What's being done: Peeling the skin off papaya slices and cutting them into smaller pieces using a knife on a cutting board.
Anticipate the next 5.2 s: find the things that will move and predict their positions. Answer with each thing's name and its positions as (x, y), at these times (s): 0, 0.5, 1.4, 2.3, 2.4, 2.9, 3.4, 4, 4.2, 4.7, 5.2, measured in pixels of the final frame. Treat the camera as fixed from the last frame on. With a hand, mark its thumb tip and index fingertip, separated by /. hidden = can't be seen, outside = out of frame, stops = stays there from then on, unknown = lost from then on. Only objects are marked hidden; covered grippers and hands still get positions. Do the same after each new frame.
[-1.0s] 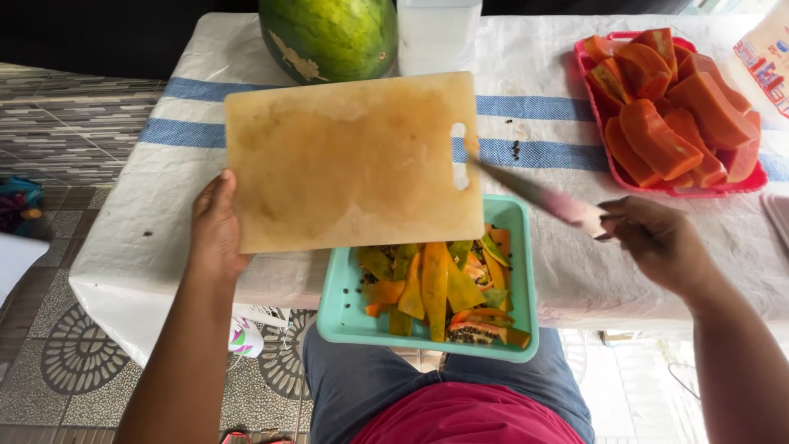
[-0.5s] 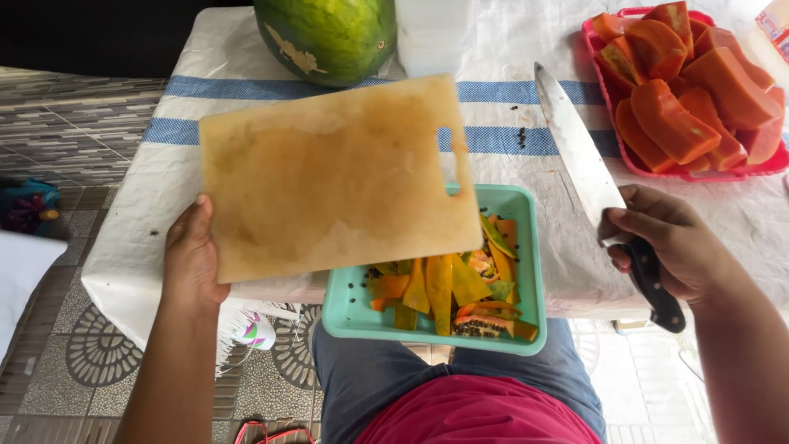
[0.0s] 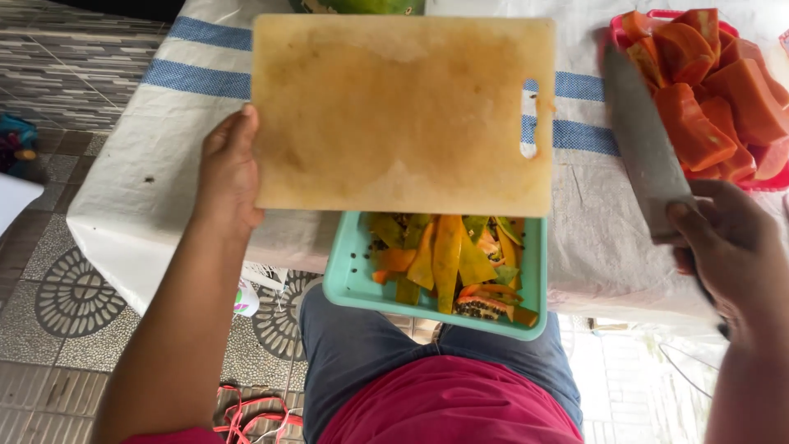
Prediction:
tan plastic cutting board: (403, 115) (347, 106) (364, 108) (429, 221) (443, 234) (448, 241) (446, 240) (441, 242) (445, 241) (461, 140) (460, 125)
black-handled kitchen knife: (662, 185) (570, 266) (567, 273) (654, 249) (626, 257) (639, 194) (707, 188) (575, 253) (572, 236) (583, 141) (594, 125)
teal plastic tray: (439, 259) (439, 259) (439, 259) (439, 259) (439, 259) (439, 259) (429, 313) (430, 311) (438, 311) (453, 200) (452, 185)
left hand: (256, 107)/(263, 108) (175, 111)/(201, 111) (199, 113)/(225, 116) (300, 186)/(300, 187) (319, 196)/(326, 203) (329, 214)/(333, 218) (329, 213)/(341, 217) (328, 218)/(342, 219) (331, 210)/(338, 206) (358, 122)/(370, 134) (354, 117)/(364, 116)
right hand: (670, 212)/(667, 200) (596, 274)/(582, 257) (566, 277)/(555, 263) (664, 262)/(665, 270) (638, 269)/(641, 277) (644, 236)/(647, 239) (711, 231)/(703, 233) (580, 255)/(578, 263) (578, 241)/(573, 245) (587, 146)/(590, 153) (581, 141)/(596, 140)

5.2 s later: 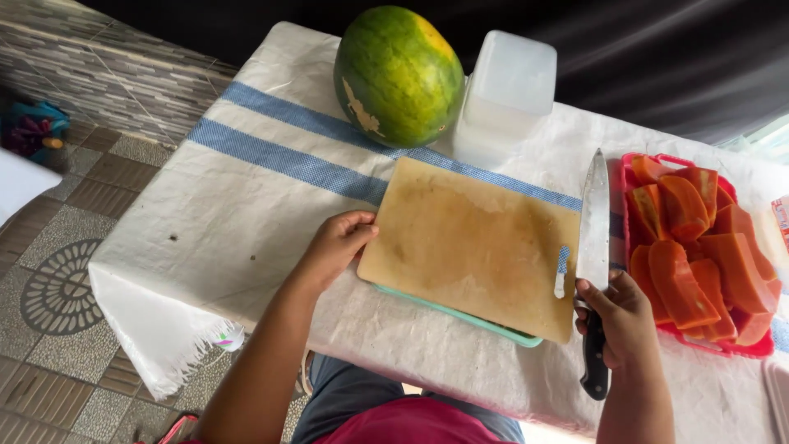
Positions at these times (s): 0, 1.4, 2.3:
tan plastic cutting board: (472, 247) (483, 260) (483, 260)
black-handled kitchen knife: (594, 271) (619, 241) (513, 249)
teal plastic tray: (456, 314) (502, 336) (502, 336)
left hand: (377, 228)/(386, 223) (384, 211)/(393, 207) (427, 47)/(434, 27)
right hand: (581, 283)/(595, 285) (594, 254)/(608, 256) (507, 262)/(517, 249)

